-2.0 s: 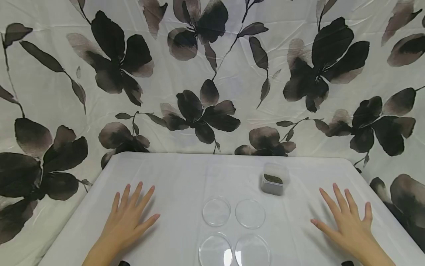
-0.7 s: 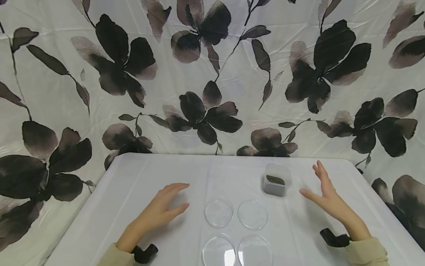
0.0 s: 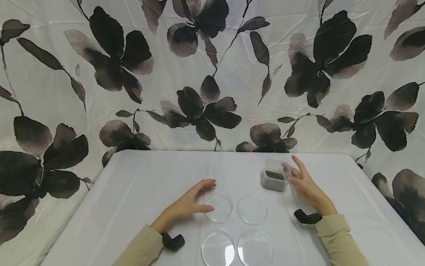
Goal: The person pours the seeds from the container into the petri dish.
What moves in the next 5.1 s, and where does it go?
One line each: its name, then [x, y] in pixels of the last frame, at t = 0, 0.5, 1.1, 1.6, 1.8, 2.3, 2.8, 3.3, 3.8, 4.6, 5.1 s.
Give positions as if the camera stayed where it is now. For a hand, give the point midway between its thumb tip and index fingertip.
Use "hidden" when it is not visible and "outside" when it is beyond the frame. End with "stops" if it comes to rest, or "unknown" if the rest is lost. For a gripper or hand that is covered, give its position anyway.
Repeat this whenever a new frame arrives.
clear plastic seed container: [276, 176] [276, 176] [276, 175] [274, 174] [272, 173] [267, 170] [254, 171] [244, 176] [236, 182] [230, 187] [229, 189]
left hand: [208, 193] [212, 201] [213, 204] stops
right hand: [282, 165] [277, 171] [272, 173] [269, 173] [267, 171] [261, 169] [249, 170] [239, 176] [233, 179] [228, 184] [230, 186]

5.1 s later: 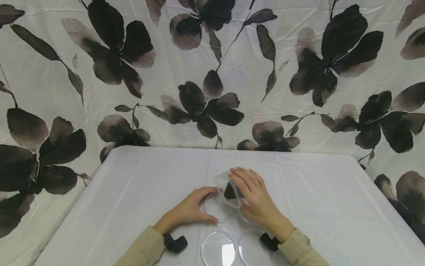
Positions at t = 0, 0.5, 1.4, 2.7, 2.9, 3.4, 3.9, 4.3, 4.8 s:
clear plastic seed container: [232, 188] [231, 189] [231, 190] [235, 184] [239, 182] [248, 176] [266, 172] [277, 172] [282, 173]
right hand: [232, 186] [231, 185] [231, 185] [234, 181] [235, 180] [243, 175] [261, 169] [272, 169] [277, 170]

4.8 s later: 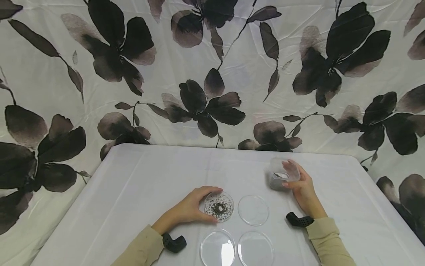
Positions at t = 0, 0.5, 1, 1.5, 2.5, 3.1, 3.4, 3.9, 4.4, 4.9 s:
right hand: [279, 171] [283, 172] [287, 174] [290, 174] [282, 170] [252, 196] [251, 207] [249, 208] [246, 206] [243, 202]

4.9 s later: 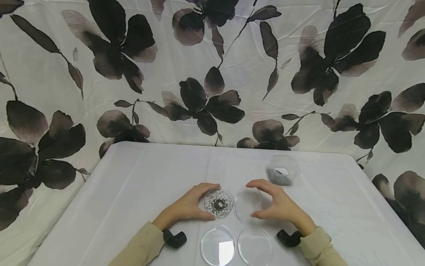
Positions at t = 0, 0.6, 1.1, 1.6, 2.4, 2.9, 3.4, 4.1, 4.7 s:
small clear petri dish: [218, 203] [218, 203] [218, 203] [218, 203] [214, 203] [216, 201] [211, 195] [209, 187] [211, 183]
small clear petri dish lid: [248, 204] [239, 199] [219, 198] [215, 199] [213, 200] [215, 199] [210, 193] [209, 186] [211, 182]
right hand: [243, 199] [229, 193] [211, 193] [204, 201] [206, 203] [210, 195] [244, 169] [295, 156] [283, 165]

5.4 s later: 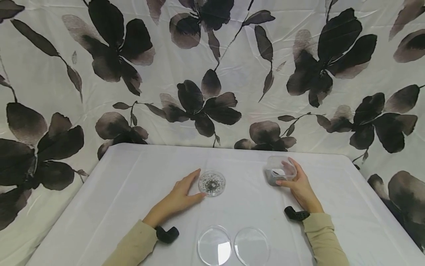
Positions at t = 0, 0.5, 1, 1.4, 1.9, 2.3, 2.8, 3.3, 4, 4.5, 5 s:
clear plastic seed container: [280, 171] [280, 171] [280, 173] [281, 173] [283, 171] [286, 166] [287, 165] [272, 178] [243, 201] [231, 216] [225, 225]
left hand: [196, 181] [195, 198] [207, 238] stops
right hand: [276, 169] [275, 170] [274, 171] [273, 173] [275, 170] [277, 165] [277, 165] [264, 178] [237, 196] [229, 208] [228, 213]

